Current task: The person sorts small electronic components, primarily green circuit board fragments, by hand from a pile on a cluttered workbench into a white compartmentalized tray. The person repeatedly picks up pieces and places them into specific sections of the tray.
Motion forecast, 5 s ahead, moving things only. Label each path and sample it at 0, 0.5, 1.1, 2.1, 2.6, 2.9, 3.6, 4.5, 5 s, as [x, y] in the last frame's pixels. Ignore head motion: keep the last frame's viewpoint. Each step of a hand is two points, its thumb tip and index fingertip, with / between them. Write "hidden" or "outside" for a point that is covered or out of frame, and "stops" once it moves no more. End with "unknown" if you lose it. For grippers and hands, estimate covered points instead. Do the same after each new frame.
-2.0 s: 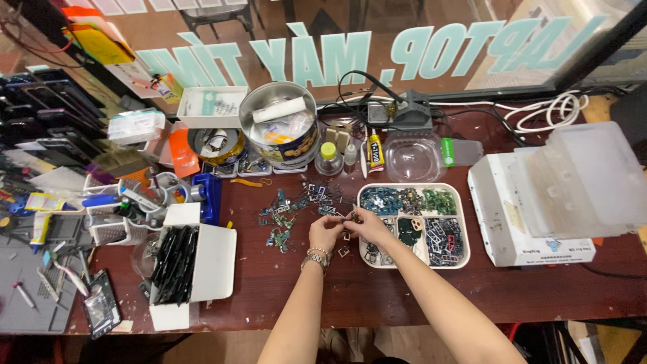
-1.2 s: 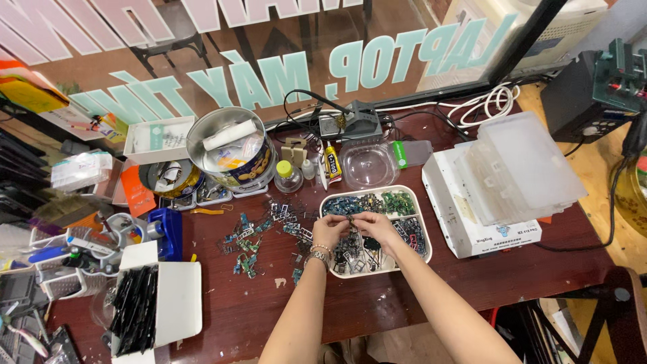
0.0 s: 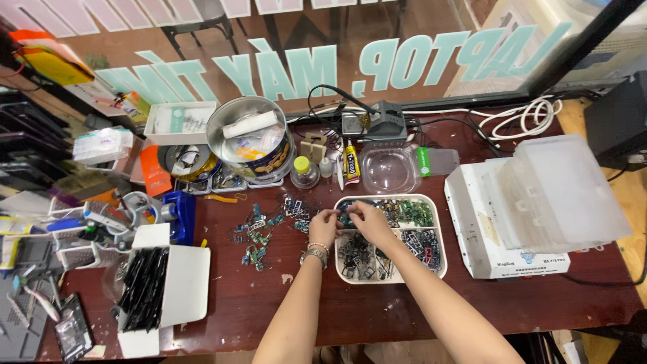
small dark metal phone part: hidden hidden hidden [321, 252] [340, 235] [359, 236] [366, 239] hidden hidden
blue circuit board fragment: [302, 258] [302, 258] [302, 258] [302, 258] [302, 258] [302, 258] [302, 258] [299, 274] [308, 257]
left hand: [335, 214]/[340, 212] [293, 252]/[291, 249] [287, 264]/[281, 257] [306, 257]/[302, 249] [338, 240]/[338, 235] [351, 244]/[350, 240] [354, 236]/[355, 234] [278, 278]/[274, 273] [296, 263]/[288, 254]
right hand: [351, 215]/[350, 209] [321, 247]/[319, 244] [305, 261]/[301, 252] [324, 253]/[325, 249] [346, 241]/[344, 230] [365, 240]/[364, 234] [371, 252]/[371, 246] [302, 279]/[293, 267] [310, 264]/[314, 255]

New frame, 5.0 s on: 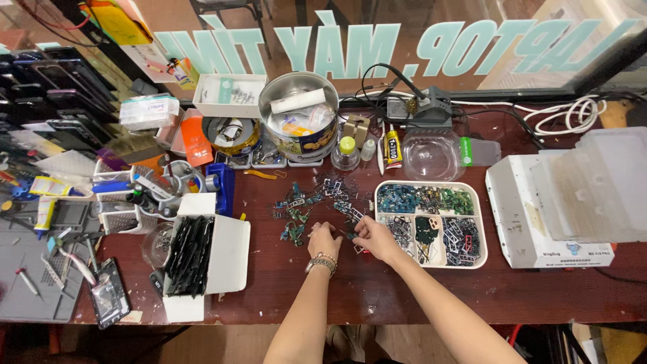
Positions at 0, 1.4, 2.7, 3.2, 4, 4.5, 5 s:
blue circuit board fragment: [350, 236] [394, 195] hidden hidden hidden hidden hidden
narrow blue-green circuit board fragment: hidden hidden hidden hidden [314, 199] [330, 201] [352, 204]
left hand: [340, 240]/[332, 231] [382, 210]/[377, 201] [297, 205]/[293, 203] [284, 194]/[278, 190] [303, 196]/[302, 195] [324, 203]/[323, 202] [348, 206]/[345, 204]
right hand: [355, 242]/[360, 233] [400, 199]/[400, 194] [321, 199]/[319, 192] [308, 192]/[309, 183] [325, 203]/[323, 196] [335, 205]/[335, 202] [357, 210]/[359, 206]

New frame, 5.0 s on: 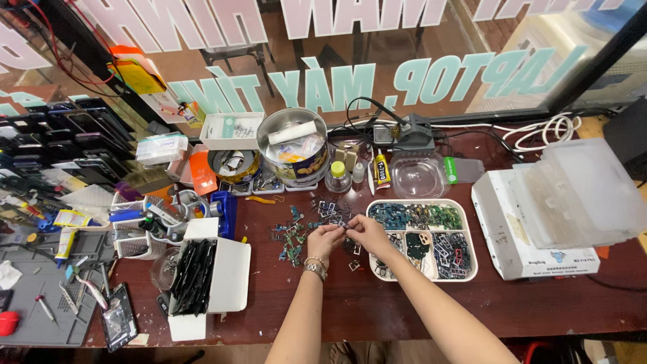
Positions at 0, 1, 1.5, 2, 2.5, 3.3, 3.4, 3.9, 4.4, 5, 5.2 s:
narrow blue-green circuit board fragment: [344, 226] [398, 234] [441, 251] [418, 234] hidden hidden hidden hidden hidden hidden hidden
teal circuit board fragment: hidden hidden hidden hidden hidden hidden hidden [316, 236] [314, 219] [375, 230] [388, 220]
left hand: [340, 229]/[337, 227] [392, 238]/[390, 234] [439, 254]/[437, 252] [417, 244]/[418, 242] [338, 234]/[337, 234] [314, 232]/[308, 221] [313, 234]/[309, 223] [315, 242]/[312, 237] [313, 226]/[312, 222] [362, 233]/[363, 230] [365, 233]/[367, 230]
right hand: [347, 233]/[349, 228] [402, 240]/[402, 233] [449, 251]/[449, 246] [426, 237]/[428, 230] [357, 234]/[358, 227] [335, 232]/[338, 221] [336, 232]/[338, 222] [329, 224]/[331, 222] [322, 224]/[321, 224] [376, 232]/[376, 234] [386, 223]/[387, 225]

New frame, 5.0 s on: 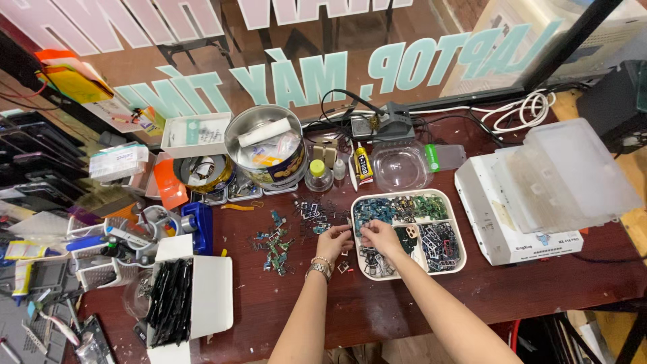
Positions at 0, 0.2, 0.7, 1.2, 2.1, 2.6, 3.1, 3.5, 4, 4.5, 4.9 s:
teal circuit board fragment: [361, 227] [374, 216] [381, 208] hidden hidden hidden hidden hidden hidden hidden hidden
left hand: [348, 232]/[349, 228] [351, 231]/[353, 227] [361, 227]/[363, 210] [383, 218]/[381, 218] [384, 246]/[382, 243] [412, 245]/[412, 241] [410, 239]/[414, 230] [342, 227]/[343, 224] [293, 235]/[290, 235] [300, 243]/[294, 242] [317, 227]/[314, 224]
right hand: [362, 229]/[362, 231] [371, 218]/[373, 221] [379, 212]/[381, 214] [392, 221]/[391, 214] [399, 241]/[393, 237] [425, 244]/[423, 238] [430, 230]/[429, 223] [360, 227]/[360, 222] [331, 235]/[333, 223] [326, 230]/[330, 227] [328, 226]/[328, 218]

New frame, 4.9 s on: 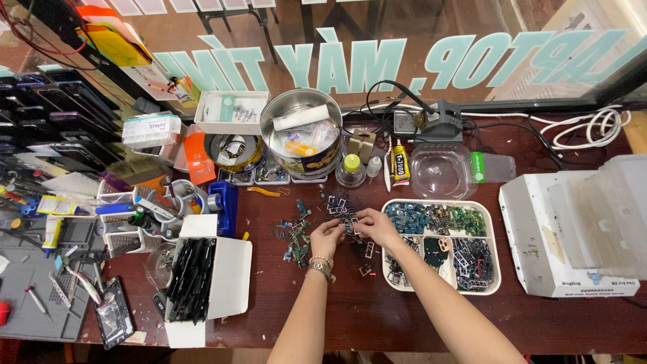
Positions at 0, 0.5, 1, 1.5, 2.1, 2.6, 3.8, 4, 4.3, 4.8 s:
silver SIM tray: [351, 222] [366, 228] [397, 231] [473, 248] hidden hidden hidden hidden hidden hidden
left hand: [343, 225]/[341, 220] [361, 233]/[362, 233] [392, 235]/[391, 236] [434, 248]/[434, 244] [423, 258]/[420, 253] [376, 241]/[377, 239] [311, 238]/[306, 232] [310, 235]/[305, 235] [315, 223]/[313, 225] [329, 226]/[330, 233]
right hand: [356, 226]/[356, 217] [371, 226]/[369, 223] [402, 238]/[402, 227] [470, 254]/[479, 238] [450, 261]/[448, 254] [387, 244]/[387, 235] [319, 224]/[320, 220] [326, 226]/[329, 225] [329, 224]/[326, 220] [333, 225]/[331, 225]

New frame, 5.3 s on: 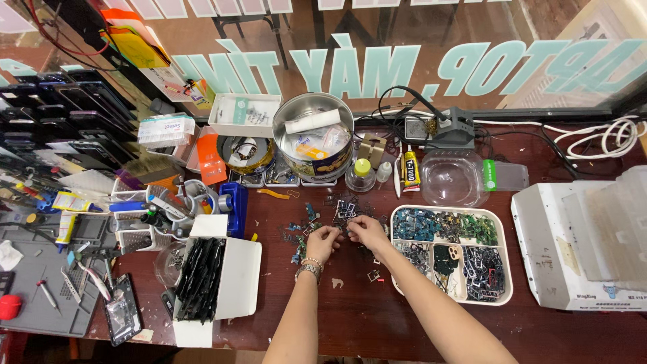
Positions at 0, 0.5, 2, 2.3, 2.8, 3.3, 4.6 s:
thin dark flex cable piece: hidden hidden [359, 214] [374, 222] [430, 242] [446, 269] hidden
left hand: [337, 229]/[340, 233] [331, 220]/[330, 219] [358, 218]/[354, 216] [376, 226]/[371, 224] [429, 247]/[425, 242] [440, 262]/[441, 265] [312, 240]/[311, 240]
right hand: [351, 224]/[349, 224] [354, 222]/[355, 220] [363, 214]/[362, 213] [377, 223]/[376, 221] [435, 241]/[433, 242] [451, 277]/[455, 275] [342, 240]/[341, 232]

